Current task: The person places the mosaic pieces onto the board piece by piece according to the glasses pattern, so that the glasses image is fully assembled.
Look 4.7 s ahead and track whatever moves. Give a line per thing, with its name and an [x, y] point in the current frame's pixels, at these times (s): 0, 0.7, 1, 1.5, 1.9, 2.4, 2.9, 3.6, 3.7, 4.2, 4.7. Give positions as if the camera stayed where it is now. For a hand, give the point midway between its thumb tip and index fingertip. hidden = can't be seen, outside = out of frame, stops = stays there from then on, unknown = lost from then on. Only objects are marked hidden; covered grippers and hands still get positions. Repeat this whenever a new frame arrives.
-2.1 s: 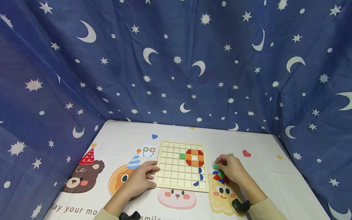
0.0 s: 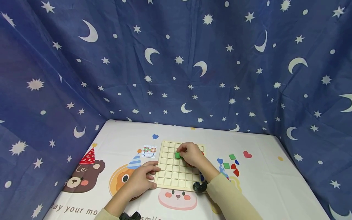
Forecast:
red quarter-circle mosaic tile: [227, 181] [227, 181] [227, 181] [227, 181] [227, 181] [227, 181] [227, 181] [228, 180] [227, 180] [216, 168] [198, 156]
right hand: [178, 153] [177, 157] [179, 154] [196, 154] [211, 158] [224, 168] [226, 178] [226, 181] [226, 180] [215, 167] [198, 155]

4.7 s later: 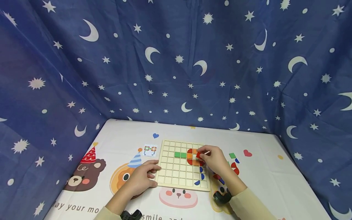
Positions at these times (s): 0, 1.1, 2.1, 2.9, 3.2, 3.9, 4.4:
red quarter-circle mosaic tile: [199, 155] [186, 156] [187, 151] [186, 150] [185, 152] [182, 150] [179, 148]
right hand: [198, 154] [185, 156] [186, 154] [184, 153] [183, 153] [182, 150] [178, 147]

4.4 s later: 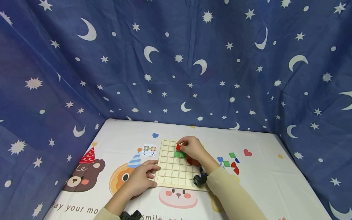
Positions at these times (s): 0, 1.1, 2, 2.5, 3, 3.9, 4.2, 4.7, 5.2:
green square mosaic tile: hidden hidden hidden [222, 175] [222, 175] [222, 175] [222, 175] [215, 167] [196, 157]
right hand: [178, 146] [177, 149] [189, 147] [209, 154] [218, 168] [222, 176] [223, 174] [215, 165] [197, 156]

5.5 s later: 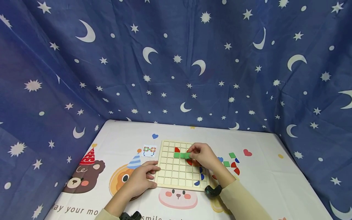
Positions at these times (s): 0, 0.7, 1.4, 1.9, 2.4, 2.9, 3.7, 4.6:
green square mosaic tile: [187, 156] [175, 151] [172, 149] stops
right hand: [188, 154] [176, 149] [173, 147] [172, 148] [172, 149] [177, 148] [205, 154] [231, 165]

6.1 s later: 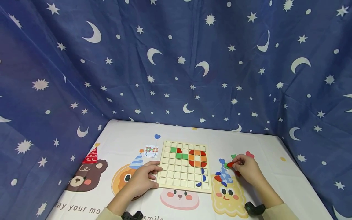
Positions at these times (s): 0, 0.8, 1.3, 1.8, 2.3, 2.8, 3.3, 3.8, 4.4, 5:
red quarter-circle mosaic tile: [231, 164] [197, 154] [178, 151] [170, 148] stops
right hand: [232, 164] [199, 155] [179, 151] [172, 148] [169, 148] [169, 149] [168, 150] [170, 148] [187, 147] [214, 158]

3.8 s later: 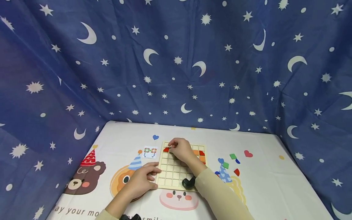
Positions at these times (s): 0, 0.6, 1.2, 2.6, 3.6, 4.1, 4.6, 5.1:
green square mosaic tile: [225, 165] [225, 165] hidden [212, 162] [176, 155] [167, 156] stops
right hand: [169, 148] [185, 148] [213, 158] [213, 160] [177, 155] [168, 154] [166, 153] [165, 155]

